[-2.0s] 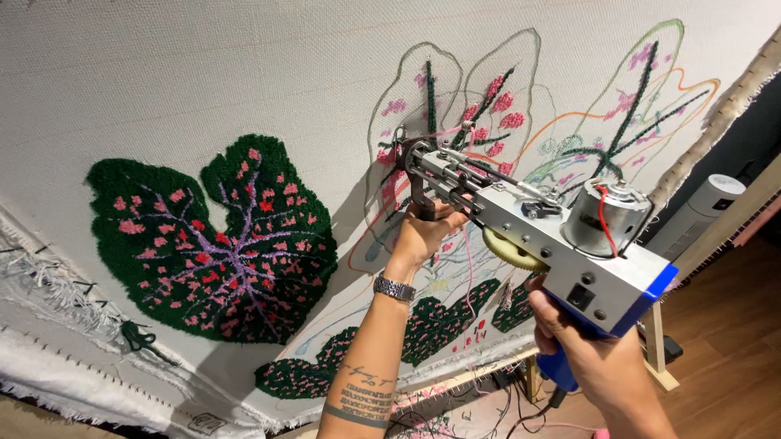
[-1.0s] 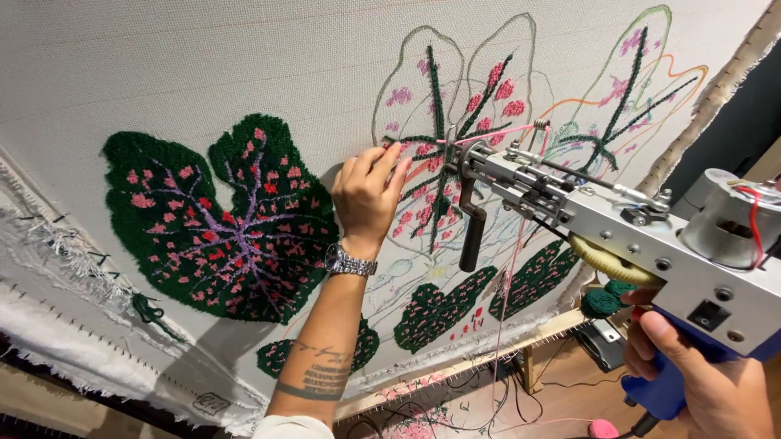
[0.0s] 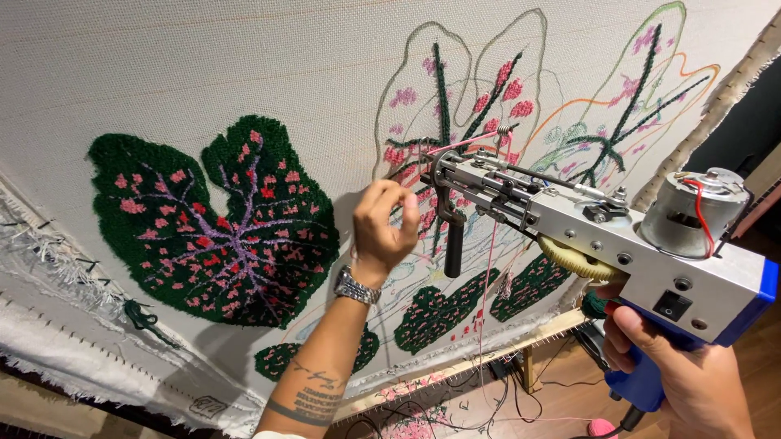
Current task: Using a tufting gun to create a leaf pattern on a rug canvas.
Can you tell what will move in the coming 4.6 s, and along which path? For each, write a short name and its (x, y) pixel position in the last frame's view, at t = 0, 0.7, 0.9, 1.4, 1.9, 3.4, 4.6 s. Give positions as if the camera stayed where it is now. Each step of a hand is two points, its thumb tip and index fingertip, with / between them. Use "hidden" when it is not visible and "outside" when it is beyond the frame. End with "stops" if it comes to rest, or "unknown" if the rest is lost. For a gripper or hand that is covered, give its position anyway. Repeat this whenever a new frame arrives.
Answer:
silver and blue tufting gun: (600, 239) (570, 233) (556, 231) (546, 224) (558, 227) (551, 227) (617, 243)
pink yarn strand: (489, 262) (468, 274) (469, 270) (466, 263) (494, 260) (479, 266) (515, 268)
left hand: (412, 196)/(408, 199) (474, 230)/(483, 228) (473, 221)/(478, 223) (466, 213)/(469, 210) (474, 212)/(476, 202) (478, 216)/(476, 216) (509, 233)/(512, 229)
right hand: (621, 316)/(610, 300) (585, 302)/(586, 287) (565, 297)/(566, 280) (550, 285)/(551, 280) (570, 289)/(565, 275) (559, 288)/(557, 278) (639, 324)/(627, 310)

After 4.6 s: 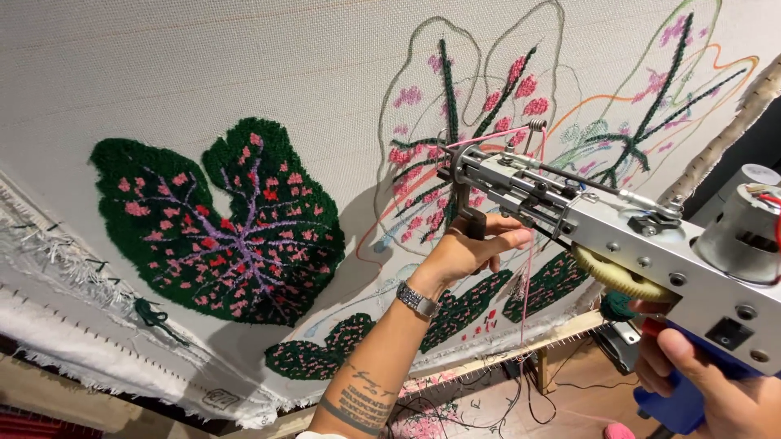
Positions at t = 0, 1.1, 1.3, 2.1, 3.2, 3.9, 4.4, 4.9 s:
silver and blue tufting gun: (641, 250) (579, 233) (566, 229) (616, 252) (593, 234) (635, 251) (661, 264) (658, 265)
pink yarn strand: (528, 274) (504, 270) (503, 260) (479, 284) (481, 278) (498, 281) (506, 294) (506, 296)
left hand: (523, 238)/(526, 232) (497, 218)/(496, 221) (487, 209)/(490, 211) (512, 238)/(513, 227) (503, 221)/(510, 223) (517, 238)/(513, 243) (534, 250)/(529, 252) (526, 249)/(525, 252)
right hand: (664, 338)/(650, 322) (591, 306)/(584, 290) (576, 295)/(577, 286) (639, 333)/(628, 312) (612, 307)/(606, 292) (661, 326)/(631, 307) (691, 339)/(661, 325) (686, 342)/(660, 329)

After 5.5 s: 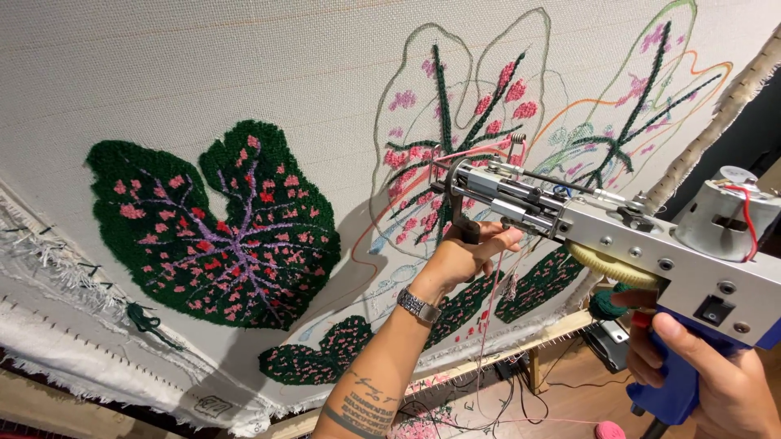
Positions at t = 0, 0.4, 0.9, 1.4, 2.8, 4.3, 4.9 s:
silver and blue tufting gun: (632, 246) (622, 244) (602, 241) (650, 259) (658, 262) (661, 268) (660, 273)
left hand: (517, 235)/(515, 237) (511, 231)/(513, 237) (501, 227)/(502, 234) (485, 234)/(491, 213) (427, 163)/(411, 160) (421, 184)/(416, 190) (421, 180)/(417, 182)
right hand: (662, 318)/(638, 310) (646, 313)/(623, 301) (620, 308)/(602, 299) (693, 340)/(650, 326) (697, 345)/(654, 320) (703, 354)/(665, 337) (702, 358)/(662, 334)

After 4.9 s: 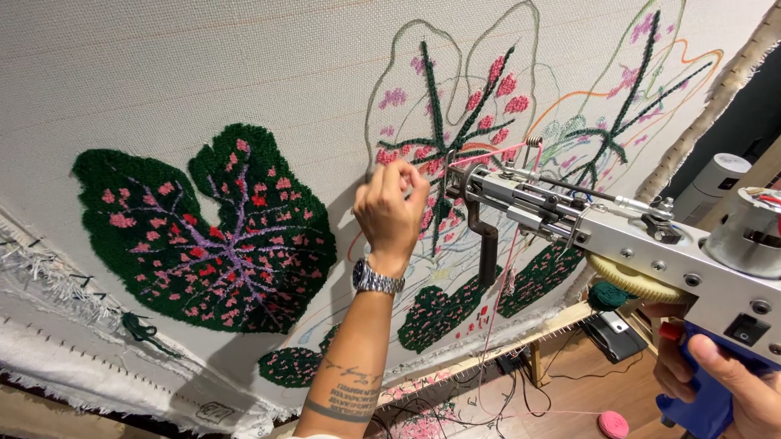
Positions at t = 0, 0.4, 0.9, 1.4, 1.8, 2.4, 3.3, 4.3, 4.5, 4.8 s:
silver and blue tufting gun: (654, 259) (652, 253) (643, 248) (617, 235) (615, 238) (621, 235) (540, 219) (606, 242) (627, 248) (614, 242)
pink yarn strand: (504, 274) (505, 271) (497, 273) (485, 274) (481, 280) (483, 278) (457, 256) (495, 273) stops
left hand: (414, 173)/(409, 175) (414, 162)/(404, 163) (414, 180)/(410, 184) (479, 230)/(480, 206) (496, 237)/(490, 216) (499, 230)/(500, 229) (467, 198)/(462, 202) (495, 229)/(500, 226) (507, 228)/(514, 230) (503, 239)/(505, 237)
right hand: (697, 342)/(658, 319) (691, 336)/(660, 321) (688, 332)/(653, 311) (656, 310)/(646, 283) (654, 313)/(643, 286) (658, 313)/(642, 293) (545, 276)/(547, 268) (633, 321)/(615, 298) (660, 328)/(642, 297) (652, 323)/(632, 305)

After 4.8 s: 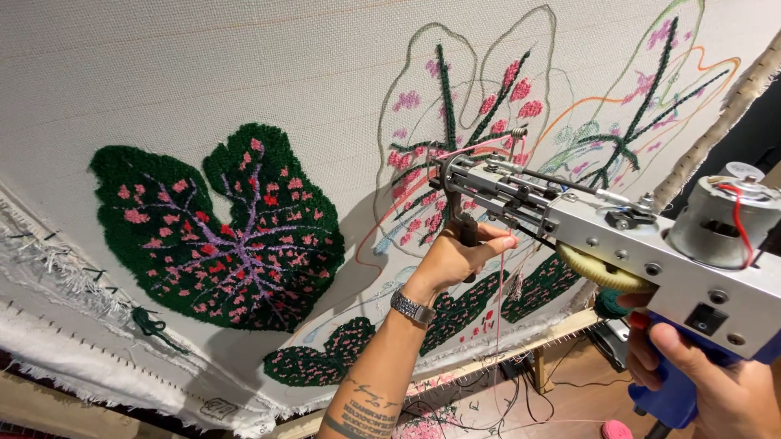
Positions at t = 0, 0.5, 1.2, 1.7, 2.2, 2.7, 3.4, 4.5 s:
silver and blue tufting gun: (622, 248) (607, 234) (560, 220) (569, 220) (634, 242) (641, 259) (498, 292) (304, 296)
pink yarn strand: (502, 280) (495, 271) (482, 254) (489, 254) (543, 269) (521, 291) (425, 339) (423, 379)
left hand: (510, 242)/(513, 240) (505, 233)/(507, 227) (484, 206)/(489, 204) (483, 205)/(488, 202) (528, 231)/(516, 234) (521, 246)/(526, 236) (410, 309)/(407, 311) (240, 329)/(246, 336)
right hand: (658, 329)/(639, 311) (636, 308)/(624, 292) (572, 286)/(572, 279) (579, 285)/(580, 279) (663, 323)/(649, 309) (680, 344)/(657, 318) (567, 356)/(538, 335) (712, 386)/(713, 381)

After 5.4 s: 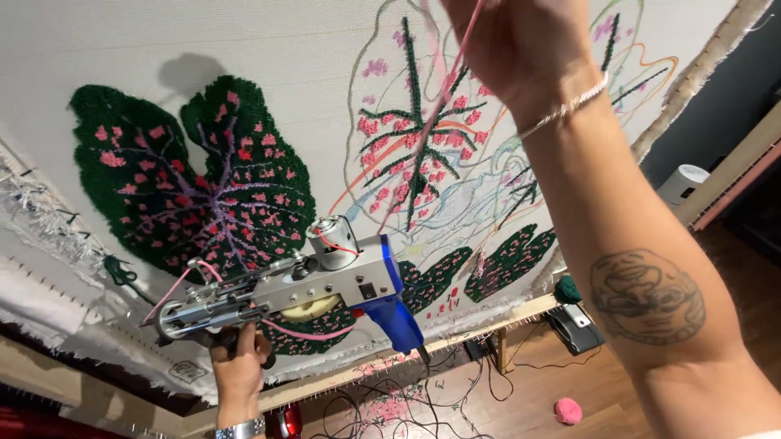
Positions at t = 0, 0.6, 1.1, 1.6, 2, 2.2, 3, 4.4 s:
silver and blue tufting gun: (311, 284) (302, 272) (419, 217) (546, 206) (591, 203) (590, 190) (563, 173) (547, 173)
pink yarn strand: (338, 344) (292, 341) (344, 313) (416, 270) (446, 263) (454, 256) (433, 256) (426, 247)
left hand: (252, 319)/(251, 314) (240, 317)/(239, 319) (335, 253)/(336, 248) (429, 211)/(433, 212) (468, 200)/(474, 203) (469, 191)/(474, 191) (458, 176)/(457, 170) (455, 170)/(452, 178)

